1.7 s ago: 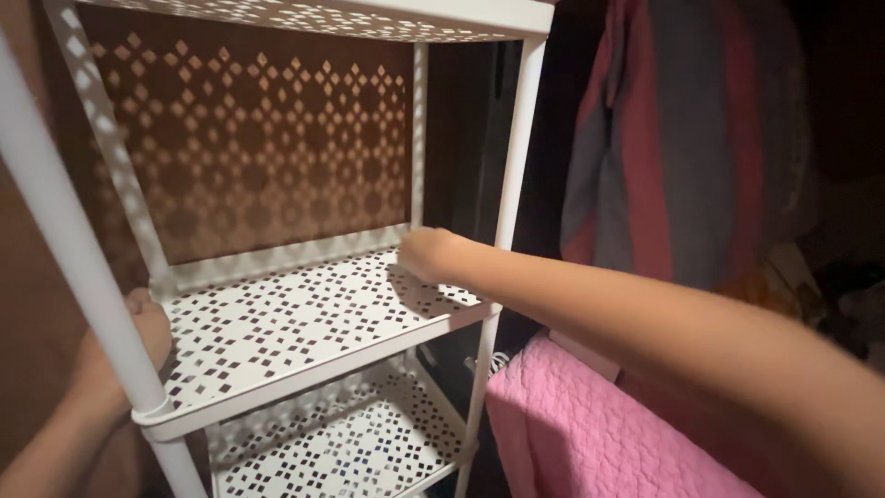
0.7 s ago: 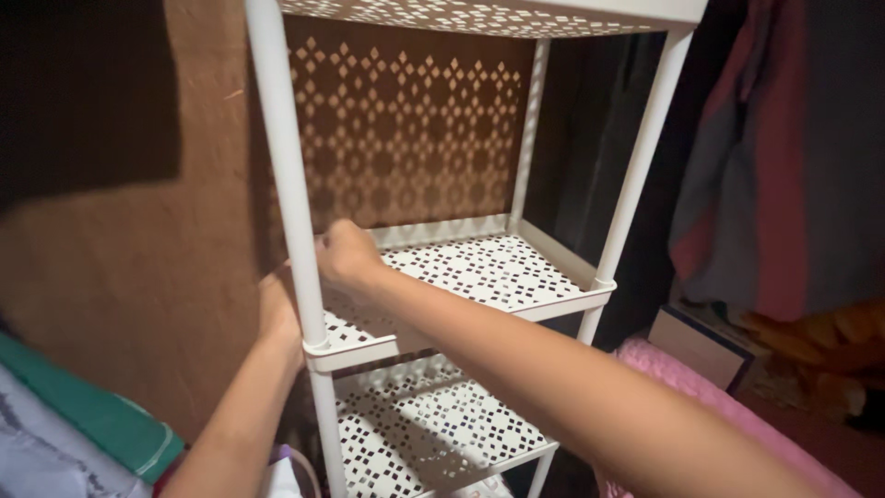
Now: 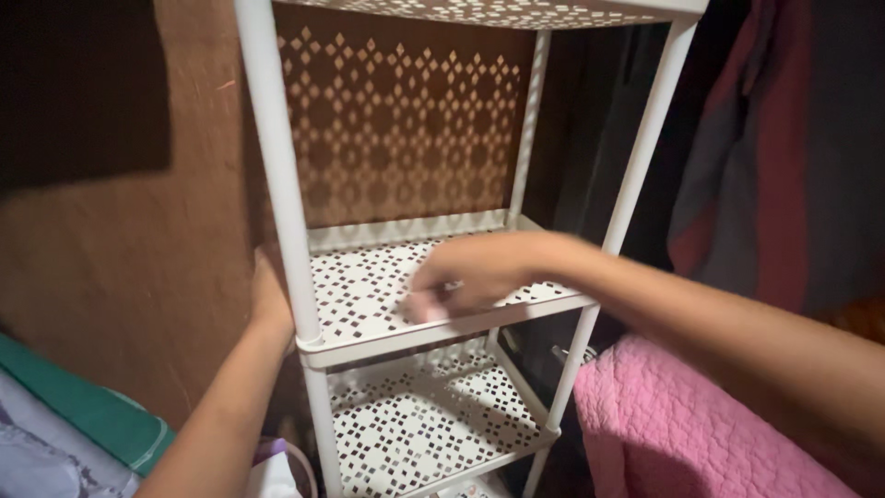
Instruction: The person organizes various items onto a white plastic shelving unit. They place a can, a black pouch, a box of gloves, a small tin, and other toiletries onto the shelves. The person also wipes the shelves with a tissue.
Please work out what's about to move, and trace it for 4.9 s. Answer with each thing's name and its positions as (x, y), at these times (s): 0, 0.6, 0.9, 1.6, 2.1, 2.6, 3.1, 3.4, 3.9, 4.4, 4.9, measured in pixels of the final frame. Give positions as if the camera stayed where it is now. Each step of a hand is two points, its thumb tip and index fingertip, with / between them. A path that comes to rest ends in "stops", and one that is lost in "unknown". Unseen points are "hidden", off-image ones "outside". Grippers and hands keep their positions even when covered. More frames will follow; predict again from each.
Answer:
small white tissue wad: (411, 307) (421, 323) (415, 326) (399, 327) (421, 281) (422, 306) (340, 321) hidden hidden hidden hidden
left hand: (276, 244)/(293, 251) (264, 244)/(295, 244) (299, 250)/(311, 260) (294, 249)/(303, 269) (301, 257)/(306, 272) (301, 254)/(304, 258) (299, 256)/(299, 259) (306, 253)/(298, 258) (297, 260)/(288, 253) (296, 257)/(295, 263) (300, 251)/(293, 258)
right hand: (449, 309)/(429, 310) (409, 358)/(406, 330) (409, 356)/(410, 330) (407, 352)/(404, 333) (440, 287)/(423, 280) (446, 312)/(435, 305) (357, 319)/(347, 316) (304, 259)/(305, 248) (498, 313)/(495, 319) (516, 241)/(510, 241) (431, 243)/(431, 244)

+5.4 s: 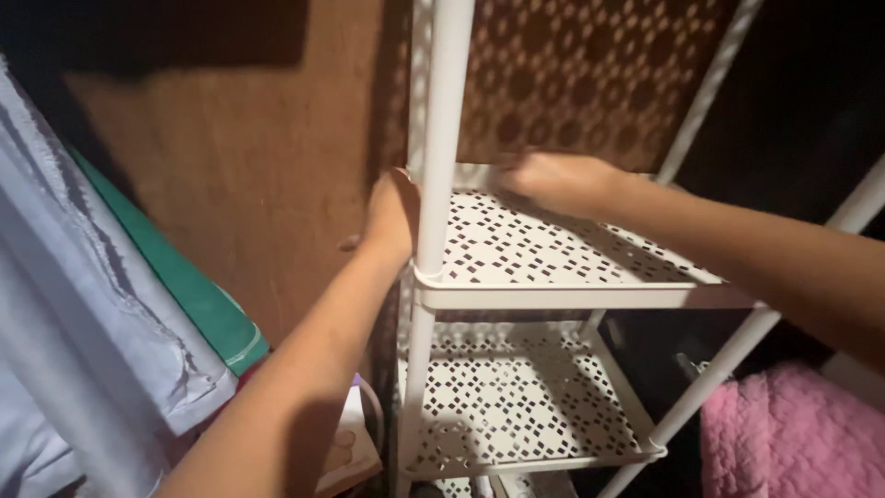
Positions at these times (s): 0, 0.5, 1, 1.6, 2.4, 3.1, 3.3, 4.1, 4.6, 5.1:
small white tissue wad: hidden (523, 356) (463, 371) (496, 445) outside hidden hidden hidden hidden hidden
clear container with blue and purple packets: hidden hidden hidden outside outside outside outside (686, 118) (640, 122) (642, 132)
left hand: (422, 184)/(415, 195) (372, 309)/(377, 313) (428, 393)/(424, 383) (401, 311)/(399, 320) outside outside outside (616, 125)/(629, 144) (646, 168)/(636, 163) (618, 163)/(621, 158)
right hand: (527, 194)/(512, 194) (531, 363)/(525, 341) (460, 382)/(457, 362) (441, 354)/(437, 339) outside outside outside (764, 134)/(753, 143) (709, 140)/(701, 133) (656, 159)/(639, 147)

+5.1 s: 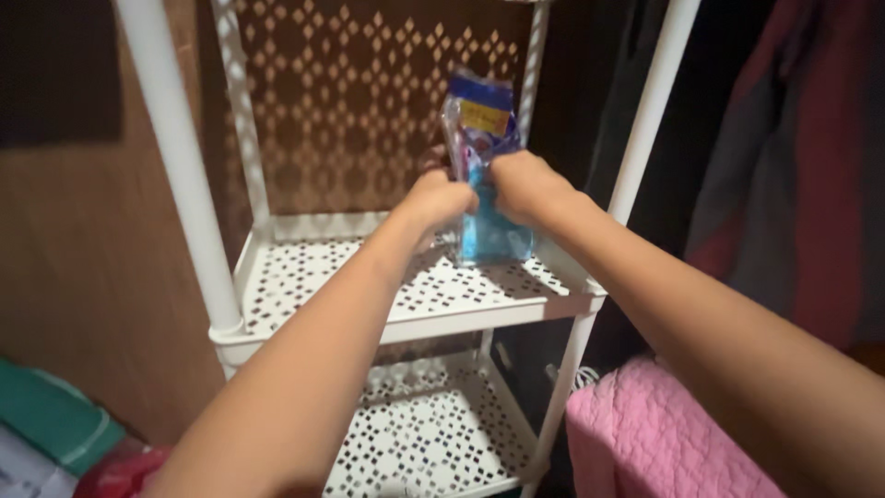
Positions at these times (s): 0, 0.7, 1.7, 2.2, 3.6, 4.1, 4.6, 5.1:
clear container with blue and purple packets: (484, 177) (506, 274) hidden hidden hidden hidden hidden hidden
left hand: (470, 207)/(476, 201) (438, 391)/(468, 361) outside outside outside outside outside outside
right hand: (500, 200)/(487, 190) (523, 430)/(496, 418) outside outside outside outside outside outside

